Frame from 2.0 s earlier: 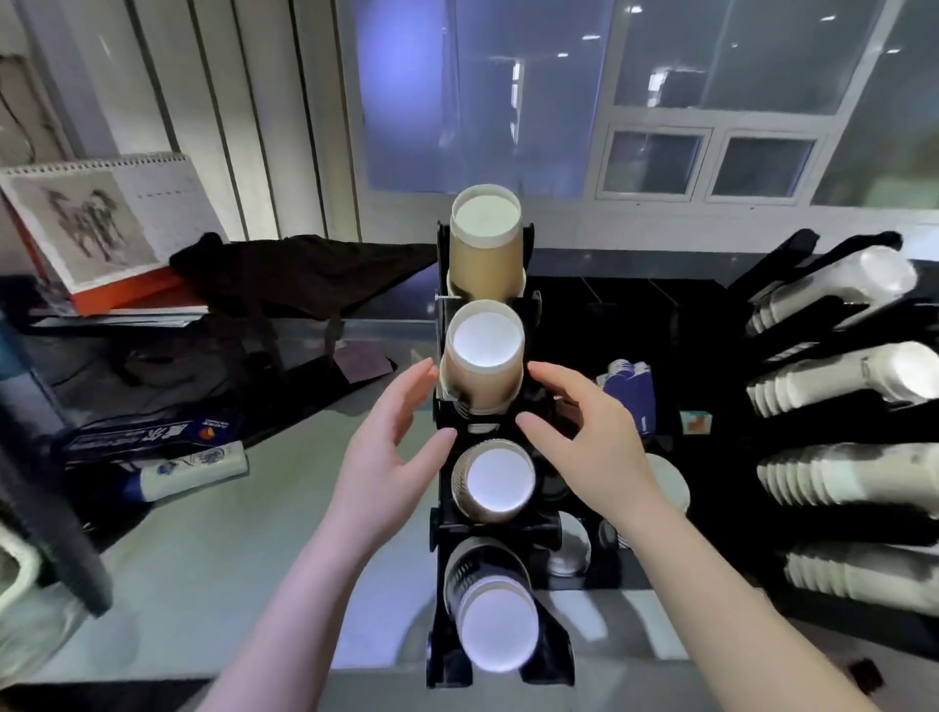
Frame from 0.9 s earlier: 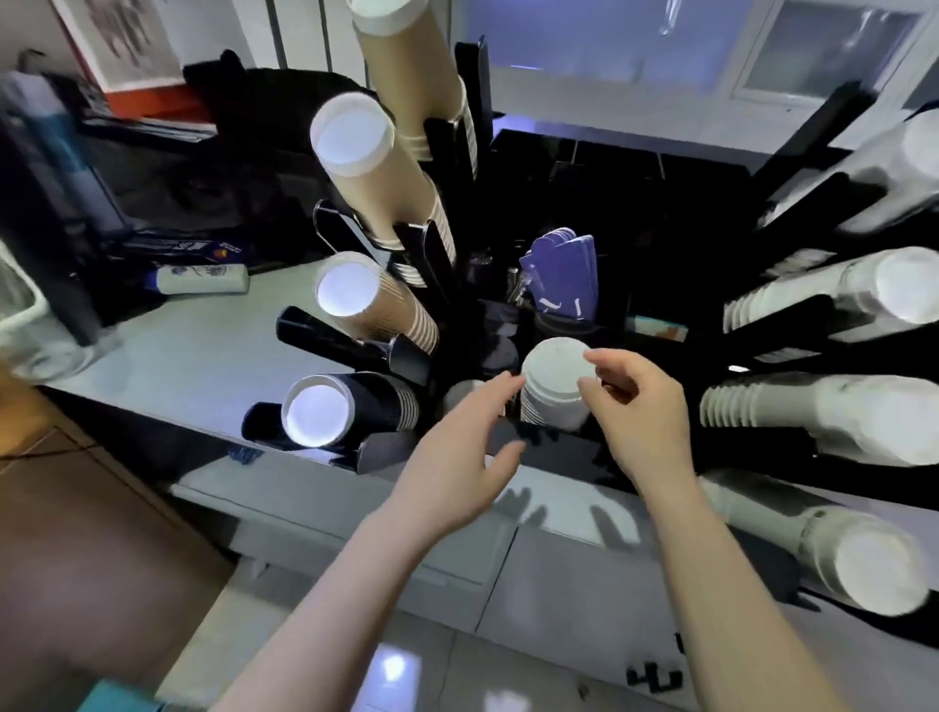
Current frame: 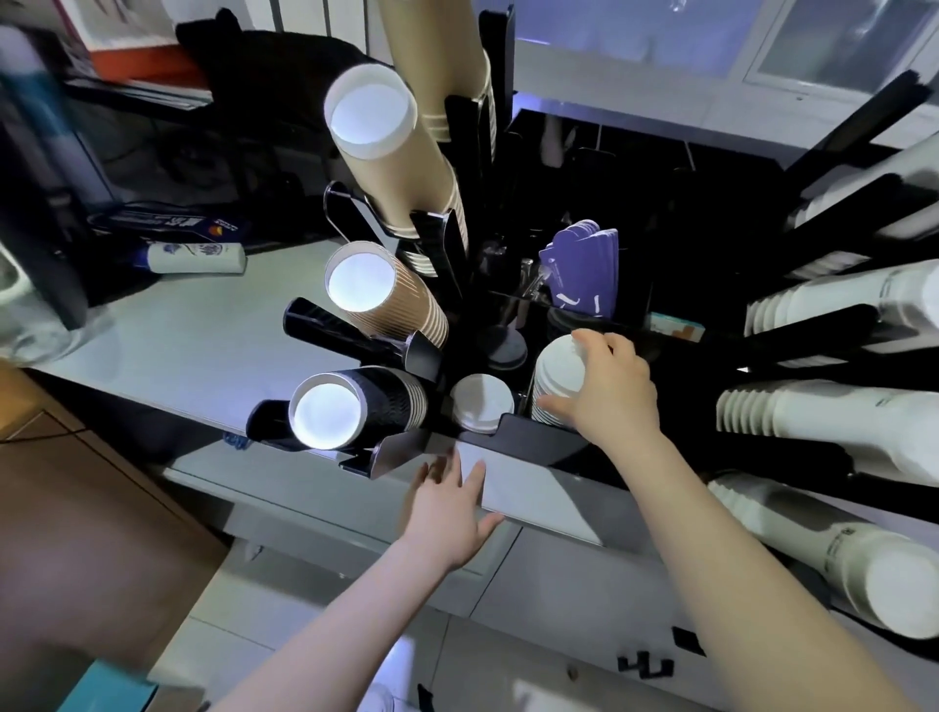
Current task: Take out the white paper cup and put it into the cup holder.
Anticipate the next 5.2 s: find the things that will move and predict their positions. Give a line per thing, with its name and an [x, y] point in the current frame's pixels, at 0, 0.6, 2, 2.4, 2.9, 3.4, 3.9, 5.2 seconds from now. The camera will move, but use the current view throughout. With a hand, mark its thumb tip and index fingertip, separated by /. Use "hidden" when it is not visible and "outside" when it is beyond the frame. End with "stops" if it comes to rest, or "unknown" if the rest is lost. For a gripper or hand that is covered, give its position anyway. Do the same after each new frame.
small stack of white lids: [566, 367] [587, 353] [484, 360] [477, 383] [483, 385] [483, 385] [483, 385] hidden
small stack of white lids: hidden hidden [566, 384] [566, 384] [566, 384] [566, 384] [570, 386] [490, 362]
left hand: [499, 504]/[479, 450] [492, 508]/[481, 450] [482, 493]/[471, 424] [475, 498]/[459, 425] [476, 499]/[465, 427] [492, 475]/[485, 401] [515, 443]/[515, 390] [485, 452]/[457, 378]
right hand: [538, 398]/[574, 336] [565, 380]/[598, 319] [475, 394]/[482, 332] [461, 415]/[478, 356] [496, 421]/[487, 405] [549, 385]/[552, 353] [538, 412]/[580, 362] [476, 390]/[500, 340]

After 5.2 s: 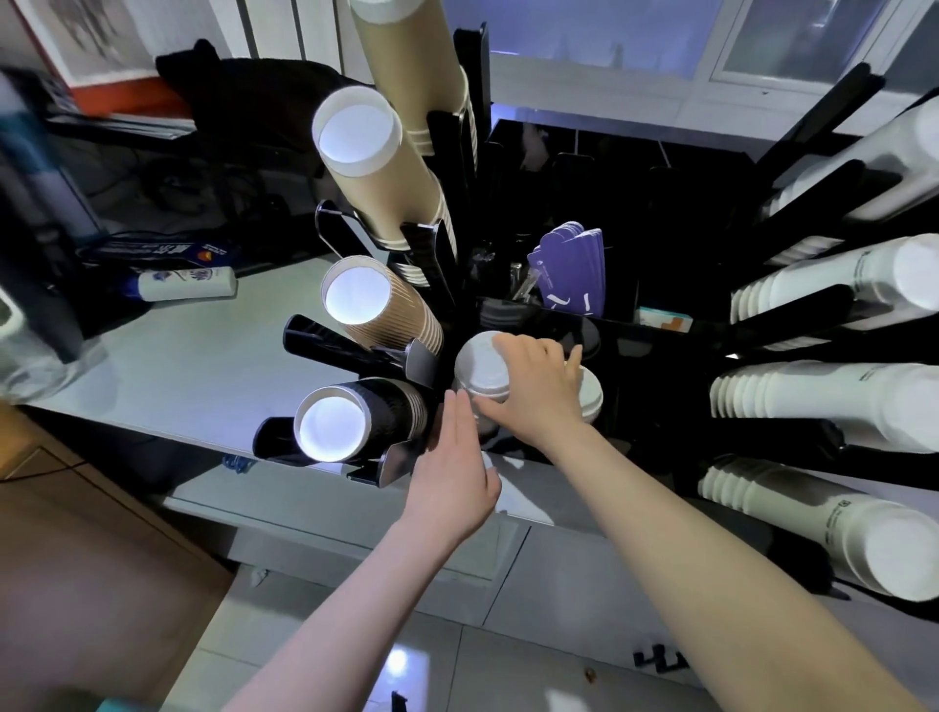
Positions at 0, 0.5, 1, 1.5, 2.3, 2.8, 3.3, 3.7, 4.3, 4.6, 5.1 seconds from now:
small stack of white lids: [584, 393] [584, 393] [584, 393] [584, 393] [584, 393] [562, 387] [566, 388] [562, 388] [563, 355] [498, 361] [484, 380]
left hand: [489, 454]/[456, 383] [503, 450]/[497, 380] [513, 443]/[506, 381] [514, 456]/[499, 389] [511, 505]/[499, 434] [506, 481]/[501, 415] [521, 460]/[534, 395] [507, 455]/[531, 394] [517, 454]/[518, 386] [497, 449]/[468, 377] [488, 443]/[470, 374]
right hand: [475, 394]/[495, 343] [530, 393]/[530, 358] [560, 428]/[552, 378] [570, 447]/[566, 381] [568, 407]/[580, 369] [548, 395]/[568, 357] [549, 403]/[563, 367] [552, 394]/[561, 364] [549, 376]/[567, 338] [486, 384]/[501, 345] [480, 406]/[484, 381]

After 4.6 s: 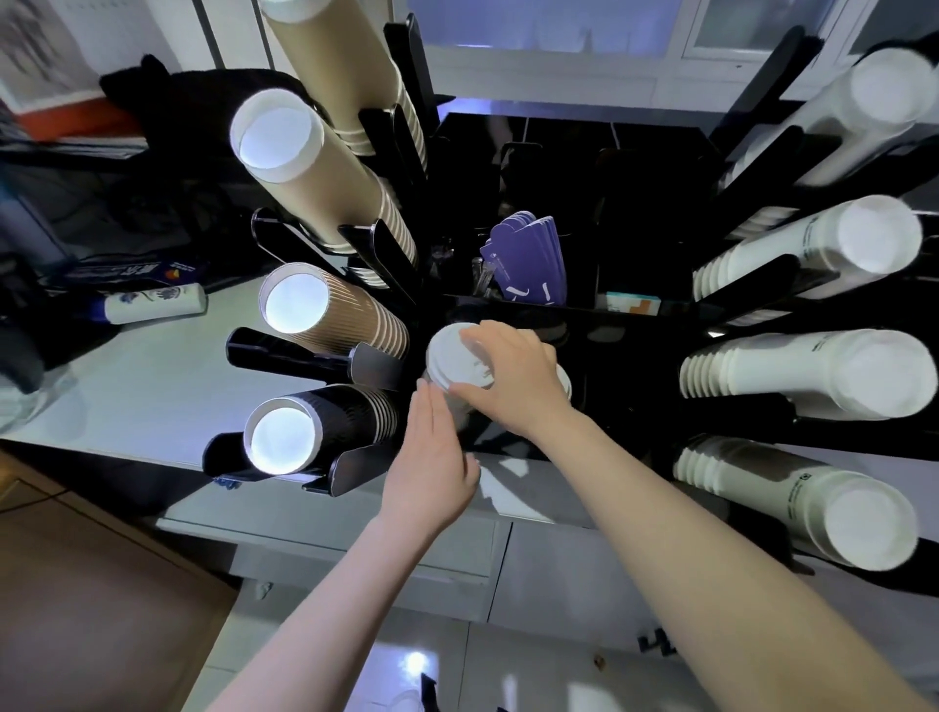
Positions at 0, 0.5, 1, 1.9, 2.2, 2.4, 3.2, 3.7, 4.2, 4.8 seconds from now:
small stack of white lids: [461, 358] [453, 378] [454, 379] [454, 379] [454, 379] [454, 379] [454, 379] hidden hidden hidden
left hand: [465, 447]/[431, 377] [457, 441]/[434, 374] [478, 440]/[472, 383] [532, 621]/[528, 529] outside/[667, 648] outside outside outside [937, 395]/[916, 325] [931, 406]/[920, 328]
right hand: [449, 382]/[463, 342] [448, 404]/[452, 379] [537, 412]/[520, 381] [580, 611]/[576, 563] outside/[746, 698] outside outside outside outside outside

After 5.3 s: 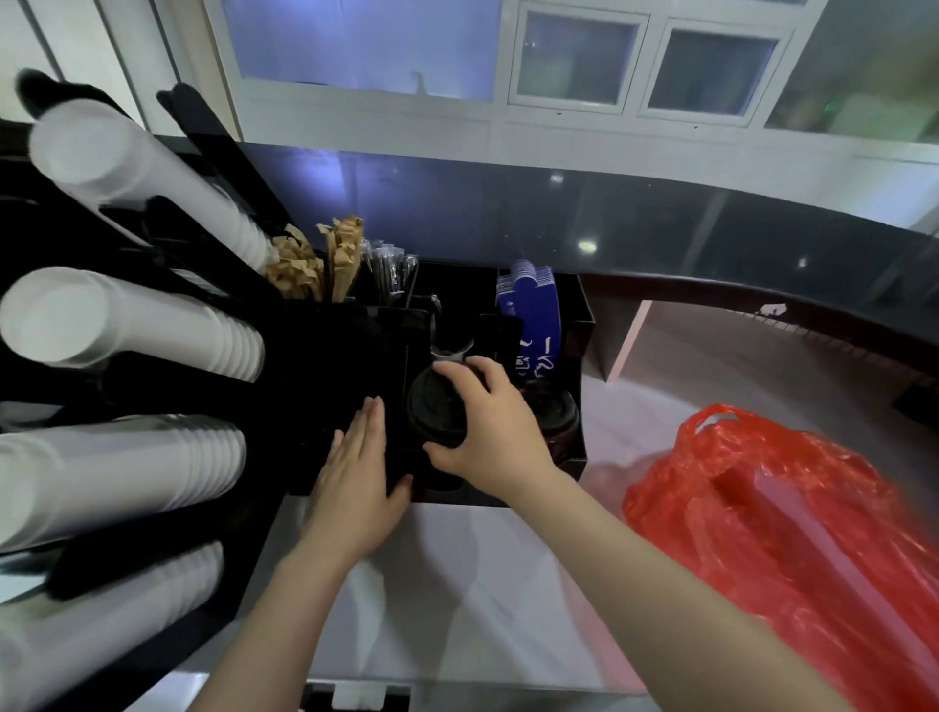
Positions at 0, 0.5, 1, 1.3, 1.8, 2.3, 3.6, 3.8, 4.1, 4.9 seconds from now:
small stack of black lids: [443, 404] [438, 408] [435, 405] [436, 403] [441, 416] [445, 429] stops
left hand: [408, 467]/[369, 389] [400, 461]/[360, 389] [402, 467]/[364, 393] [407, 471]/[393, 402] [410, 481]/[408, 416] stops
right hand: [426, 448]/[438, 364] [427, 455]/[433, 379] [425, 445]/[438, 364] [424, 443]/[443, 363] [422, 461]/[441, 385] [455, 463]/[430, 425] [521, 446]/[536, 372] [520, 446]/[525, 376] [520, 445]/[531, 379] [525, 437]/[539, 380]

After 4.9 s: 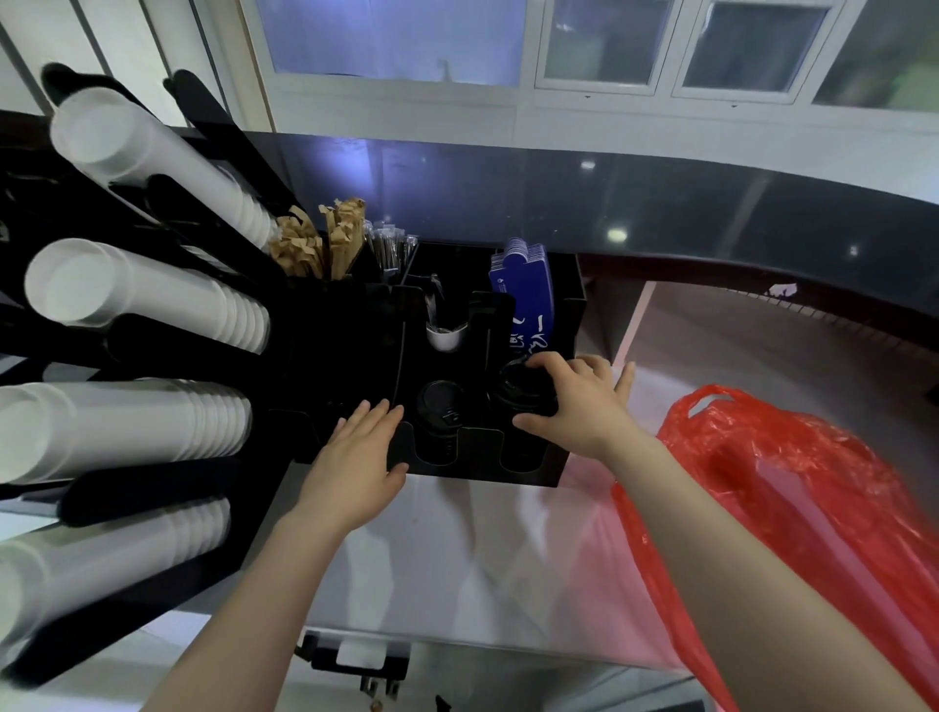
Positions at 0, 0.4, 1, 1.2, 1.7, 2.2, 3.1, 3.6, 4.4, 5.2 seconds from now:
small stack of black lids: [528, 386] [523, 394] [529, 355] [519, 347] [414, 359] [382, 362] [382, 375] [376, 378] [367, 352] [324, 396]
thin stack of black lids: hidden hidden [521, 374] [509, 366] [376, 375] [340, 375] [340, 389] [336, 391] [316, 420] [299, 484]
left hand: [405, 453]/[396, 392] [405, 453]/[397, 392] [404, 455]/[397, 392] [406, 454]/[398, 393] [374, 380]/[390, 378] [354, 397]/[358, 393] [339, 395]/[357, 396] [336, 398]/[349, 388] [299, 429]/[312, 418] [271, 501]/[279, 490]
right hand: [513, 413]/[531, 358] [506, 429]/[518, 353] [510, 401]/[533, 318] [497, 398]/[520, 309] [391, 407]/[413, 319] [377, 406]/[375, 315] [354, 431]/[357, 330] [348, 437]/[345, 333] [343, 399]/[352, 315] [336, 443]/[314, 366]

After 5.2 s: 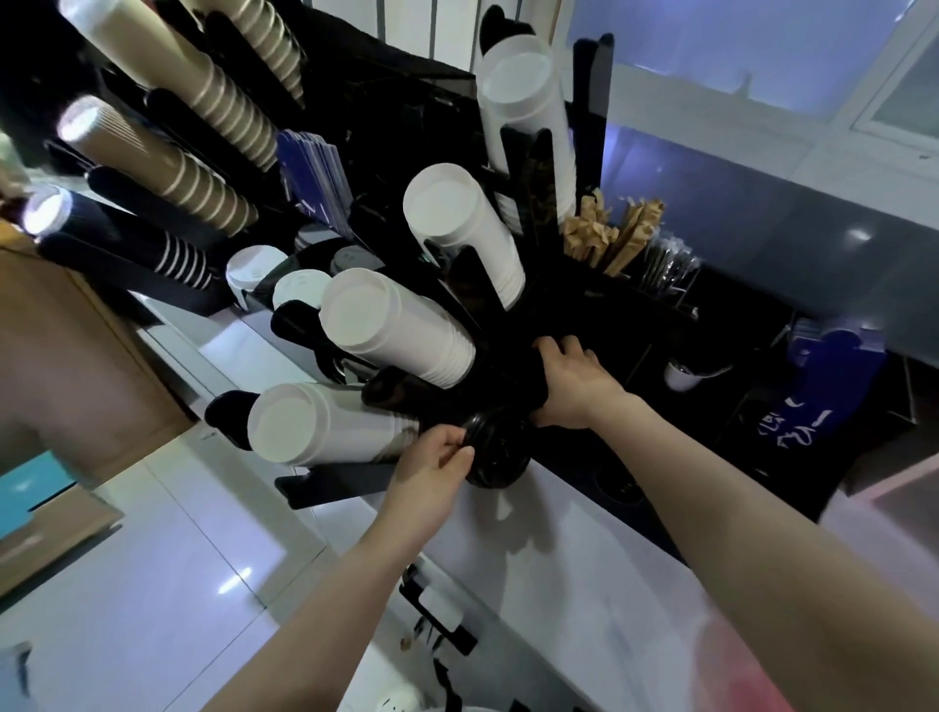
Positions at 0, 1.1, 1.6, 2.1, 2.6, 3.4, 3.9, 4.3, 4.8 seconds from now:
thin stack of black lids: [494, 448] [505, 440] [514, 440] [597, 434] [623, 442] [669, 469] [674, 493] [659, 484] [604, 449]
small stack of black lids: hidden hidden hidden [771, 490] [737, 492] [710, 492] [706, 514] [690, 503] [740, 498]
left hand: [467, 450]/[476, 444] [467, 445]/[485, 442] [476, 444]/[491, 439] [557, 431]/[575, 428] [579, 435]/[597, 432] [650, 469]/[667, 477] [685, 499]/[675, 502] [657, 486]/[663, 493] [583, 437]/[598, 448]
right hand: [528, 424]/[536, 343] [528, 432]/[526, 392] [549, 419]/[533, 373] [754, 477]/[766, 445] [712, 533]/[736, 448] [655, 533]/[712, 433] [649, 559]/[698, 445] [639, 549]/[690, 437] [695, 544]/[730, 487]

